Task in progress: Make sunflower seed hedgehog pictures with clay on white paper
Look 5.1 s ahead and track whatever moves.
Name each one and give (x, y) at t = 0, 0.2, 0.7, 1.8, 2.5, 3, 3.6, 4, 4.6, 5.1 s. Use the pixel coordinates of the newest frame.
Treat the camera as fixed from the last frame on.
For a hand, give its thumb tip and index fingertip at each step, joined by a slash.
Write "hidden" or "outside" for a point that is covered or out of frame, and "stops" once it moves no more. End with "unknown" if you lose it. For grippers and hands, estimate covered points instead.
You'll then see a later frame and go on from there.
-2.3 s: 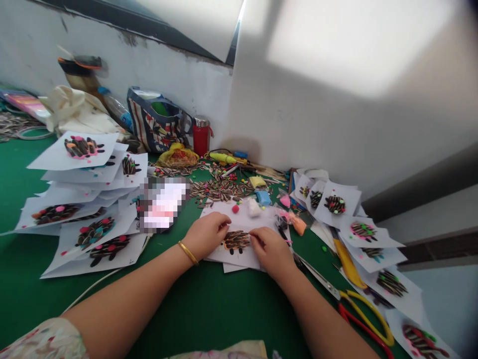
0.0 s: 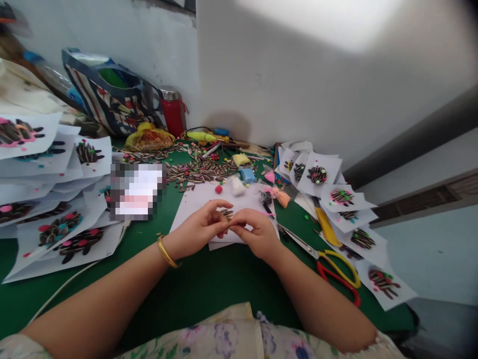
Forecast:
striped sunflower seed: hidden hidden hidden hidden hidden (234, 194) (234, 212) (232, 213) stops
left hand: (231, 222)/(232, 208) (230, 221)/(231, 207) (218, 208)/(222, 203) (173, 162)/(174, 160) (190, 153)/(188, 152) (227, 187)/(226, 192) (216, 207)/(220, 205) stops
right hand: (230, 225)/(227, 229) (231, 224)/(228, 228) (235, 218)/(232, 220) (237, 217)/(233, 218) (235, 218)/(231, 218) (240, 215)/(239, 203) (240, 213)/(234, 213) (239, 214)/(234, 214) (235, 216)/(231, 216) (235, 216)/(230, 216)

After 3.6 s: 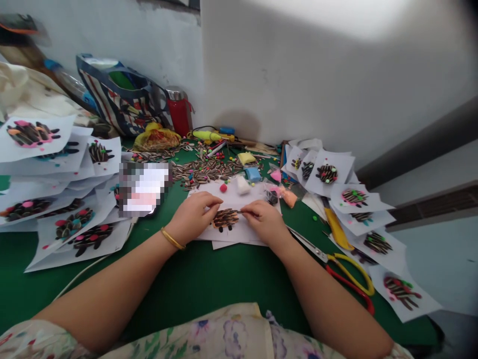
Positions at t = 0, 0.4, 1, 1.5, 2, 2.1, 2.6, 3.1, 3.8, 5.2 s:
orange clay packet: (289, 198) (289, 198) (289, 198) (289, 198) (289, 198) (289, 198) (289, 198) (271, 202) (241, 209) (241, 229)
left hand: (220, 205)/(224, 204) (219, 207)/(224, 205) (217, 207)/(224, 205) (218, 207)/(224, 206) (215, 207)/(225, 204) (214, 209)/(226, 204) (213, 209)/(225, 205) (211, 207)/(223, 203) (225, 212)/(230, 207) (231, 225)/(234, 221)
right hand: (245, 212)/(239, 211) (244, 213)/(239, 213) (240, 215)/(236, 215) (239, 215)/(235, 215) (240, 215)/(237, 215) (240, 214)/(237, 215) (239, 214)/(236, 215) (278, 192)/(272, 185) (241, 214)/(236, 200) (235, 219)/(235, 227)

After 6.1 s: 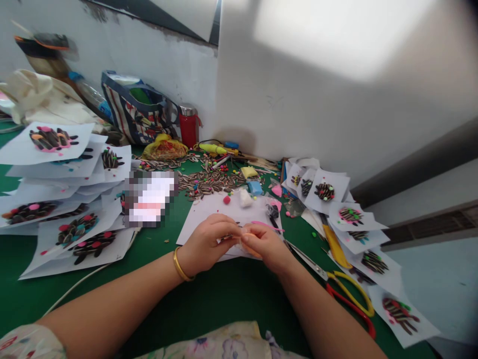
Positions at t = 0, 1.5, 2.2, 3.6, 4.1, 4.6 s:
left hand: (240, 239)/(242, 237) (239, 241)/(249, 236) (240, 235)/(239, 223) (235, 235)/(239, 212) (232, 228)/(237, 212) (238, 231)/(240, 221)
right hand: (240, 236)/(243, 243) (242, 239)/(244, 245) (244, 234)/(245, 242) (242, 227)/(243, 239) stops

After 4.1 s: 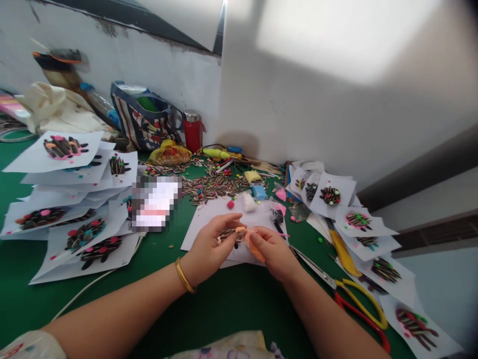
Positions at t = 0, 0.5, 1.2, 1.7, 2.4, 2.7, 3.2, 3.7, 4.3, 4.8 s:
orange clay packet: (254, 246) (254, 248) (252, 248) (257, 241) (277, 209) (274, 212) stops
small piece of orange clay: (240, 230) (240, 234) (237, 235) (234, 224) (234, 224) (234, 233) (240, 233) (246, 244) stops
left hand: (238, 234)/(242, 217) (243, 237)/(245, 226) (241, 234)/(240, 228) (236, 221)/(234, 215) (234, 222)/(237, 222) (241, 233)/(239, 232) (245, 234)/(245, 237) (250, 244)/(251, 245) (248, 239)/(247, 251) (250, 243)/(251, 247)
right hand: (249, 233)/(244, 241) (250, 234)/(246, 243) (248, 237)/(246, 248) (253, 231)/(251, 228) (268, 220)/(268, 207) (258, 233)/(252, 219) (255, 242)/(248, 224) (251, 247)/(245, 239) (247, 252)/(241, 239) (249, 247)/(241, 238)

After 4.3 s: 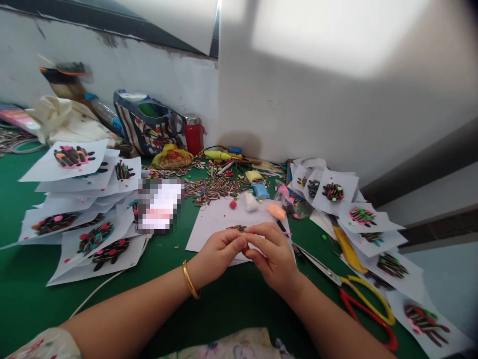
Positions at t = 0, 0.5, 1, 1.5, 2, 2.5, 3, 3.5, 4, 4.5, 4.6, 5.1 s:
small piece of orange clay: (246, 244) (247, 241) (243, 232) (239, 223) hidden hidden hidden (246, 242) (246, 242) (247, 243) (245, 242) (249, 241)
left hand: (249, 238)/(249, 249) (252, 242)/(254, 245) (218, 211)/(253, 219) (212, 210)/(250, 214) (223, 215)/(259, 225) (250, 238)/(254, 241) (251, 242)/(251, 246) (250, 241)/(249, 246) (251, 244)/(247, 243) (252, 243)/(249, 244) (252, 243)/(248, 243) (250, 243)/(254, 243)
right hand: (249, 251)/(242, 238) (251, 246)/(243, 237) (237, 257)/(234, 229) (240, 256)/(236, 226) (243, 251)/(235, 229) (250, 242)/(243, 235) (249, 243)/(243, 242) (250, 244)/(244, 238) (249, 244)/(243, 238) (253, 243)/(245, 241) (253, 242)/(247, 242) (254, 242)/(251, 243)

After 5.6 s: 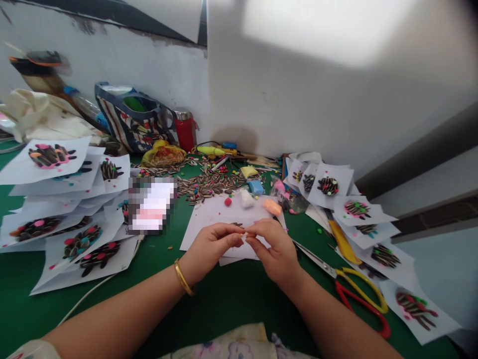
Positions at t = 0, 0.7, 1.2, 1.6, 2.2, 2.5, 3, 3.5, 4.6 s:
small piece of orange clay: (242, 236) (231, 225) (220, 219) (211, 210) (212, 214) (213, 213) (215, 216) (203, 201) (210, 207)
tiny orange clay ball: (246, 236) (240, 240) (228, 241) (217, 241) hidden hidden hidden (231, 234) (225, 230)
left hand: (243, 235)/(245, 234) (234, 225)/(237, 224) (224, 218)/(229, 223) (215, 210)/(216, 215) (217, 213)/(219, 218) (217, 213)/(218, 219) (218, 214)/(219, 220) (202, 201)/(205, 199) (209, 207)/(210, 207)
right hand: (250, 239)/(245, 234) (242, 243)/(237, 239) (226, 250)/(221, 246) (220, 267)/(214, 241) (216, 274)/(210, 250) (216, 273)/(208, 251) (222, 257)/(213, 256) (232, 233)/(229, 234) (228, 227)/(224, 229)

